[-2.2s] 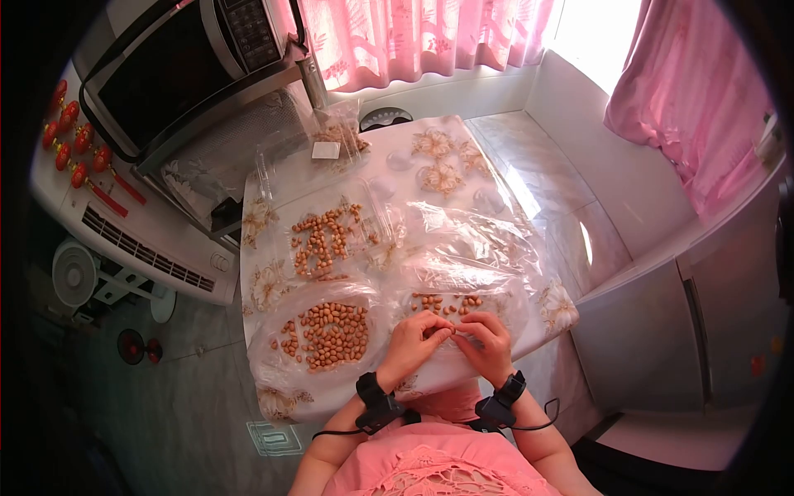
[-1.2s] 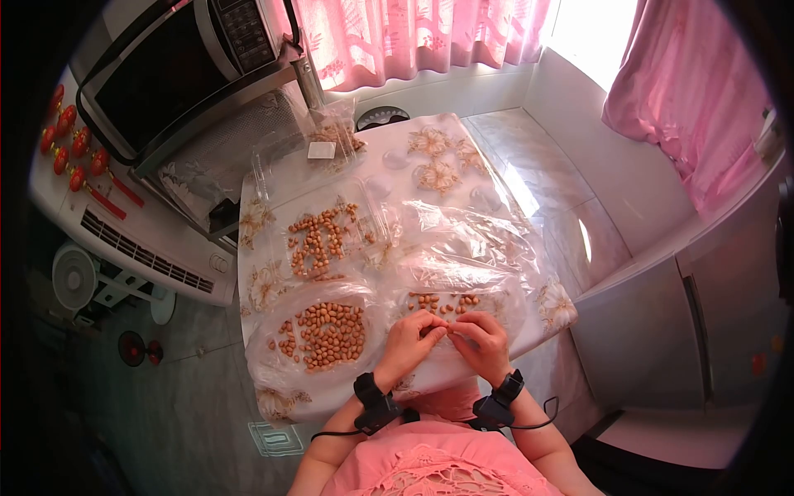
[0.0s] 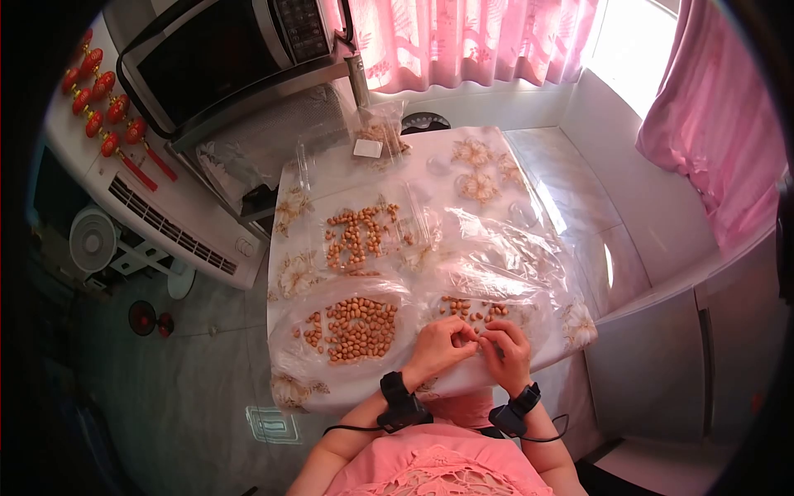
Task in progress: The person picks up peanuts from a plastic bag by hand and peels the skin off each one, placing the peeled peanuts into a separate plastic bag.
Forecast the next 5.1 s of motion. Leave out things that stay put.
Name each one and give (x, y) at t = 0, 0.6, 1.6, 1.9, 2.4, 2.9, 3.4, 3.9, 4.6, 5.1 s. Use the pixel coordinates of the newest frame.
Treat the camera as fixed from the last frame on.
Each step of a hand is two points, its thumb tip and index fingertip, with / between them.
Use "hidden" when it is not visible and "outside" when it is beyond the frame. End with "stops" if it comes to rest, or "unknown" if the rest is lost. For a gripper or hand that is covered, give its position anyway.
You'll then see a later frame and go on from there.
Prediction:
small brown peanut: (479, 340) (456, 335) (347, 249) hidden hidden hidden hidden hidden hidden hidden
left hand: (476, 346)/(470, 338) (450, 334)/(451, 331) (345, 252)/(339, 252) (350, 259)/(344, 257) (452, 332)/(461, 326) (457, 331)/(468, 325) (448, 326)/(453, 323) (447, 325)/(453, 322) (472, 338)/(477, 331) (476, 341)/(479, 337)

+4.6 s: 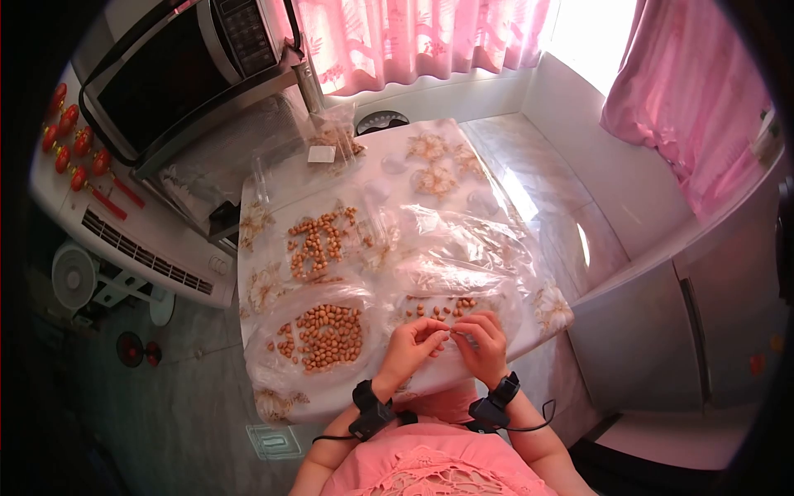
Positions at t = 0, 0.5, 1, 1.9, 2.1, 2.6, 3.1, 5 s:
left hand: (441, 333)/(446, 326) (445, 336)/(448, 331) (442, 333)/(447, 330) (425, 334)/(430, 329) (347, 326)/(356, 327) (393, 344)/(401, 348) (406, 355)/(407, 345) (404, 321)/(415, 337)
right hand: (455, 333)/(458, 328) (451, 337)/(453, 330) (451, 336)/(452, 330) (454, 337)/(454, 331) (457, 336)/(456, 331) (455, 336)/(454, 332) (440, 353)/(445, 347) unknown

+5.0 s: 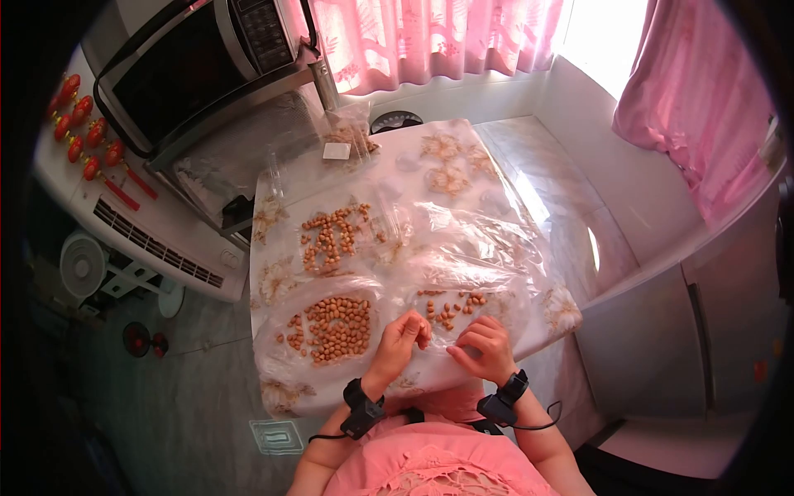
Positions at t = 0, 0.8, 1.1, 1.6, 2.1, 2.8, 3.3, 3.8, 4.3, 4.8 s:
left hand: (414, 316)/(425, 332) (447, 342)/(448, 335) (448, 342)/(448, 336) (336, 315)/(347, 332) (372, 326)/(375, 341) (424, 318)/(430, 313) stops

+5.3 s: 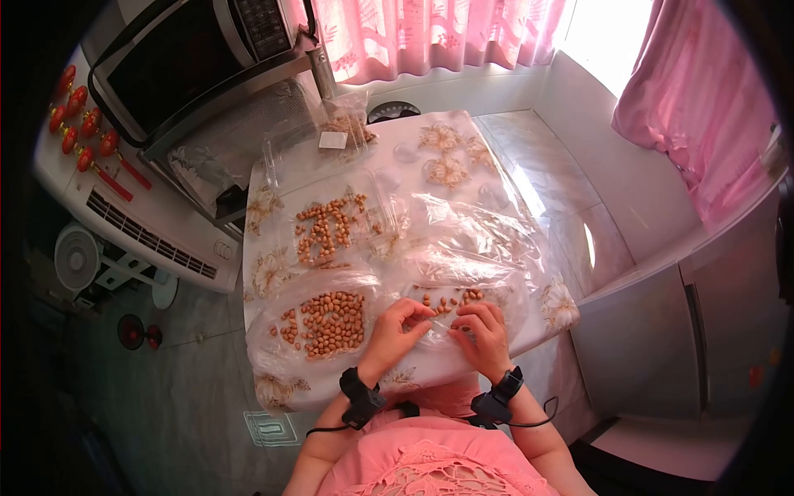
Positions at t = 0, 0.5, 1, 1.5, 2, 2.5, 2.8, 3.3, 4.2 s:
small brown peanut: (449, 330) (449, 329) (452, 335) (369, 321) hidden hidden hidden hidden hidden
left hand: (428, 324)/(429, 314) (441, 334)/(441, 322) (449, 338)/(444, 330) (371, 322)/(367, 321) (384, 318)/(381, 314) (434, 316)/(432, 311) (436, 317)/(434, 310) (425, 313)/(422, 311) (410, 304)/(416, 319)

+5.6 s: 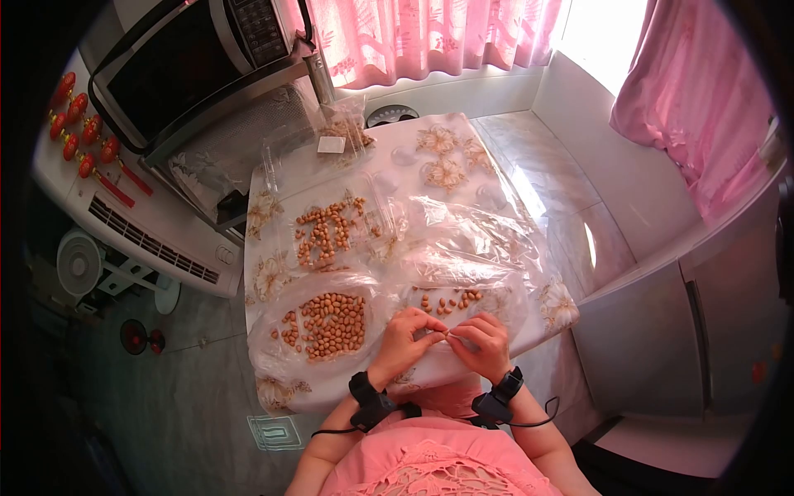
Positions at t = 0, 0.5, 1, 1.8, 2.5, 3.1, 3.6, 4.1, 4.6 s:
small brown peanut: hidden hidden hidden (464, 330) (464, 330) (463, 324) (461, 323) (450, 328) (448, 327)
left hand: (441, 337)/(442, 328) (443, 335)/(441, 327) (446, 332)/(442, 330) (358, 322)/(356, 317) (431, 324)/(432, 316) (436, 324)/(436, 316) (437, 325)/(436, 318) (447, 333)/(445, 323) (447, 331)/(441, 326)
right hand: (451, 336)/(454, 333) (451, 336)/(455, 332) (453, 334)/(453, 330) (474, 319)/(475, 312) (471, 330)/(465, 315) (463, 327)/(460, 313) (464, 329)/(462, 318) (456, 333)/(457, 324) (453, 332)/(454, 325)

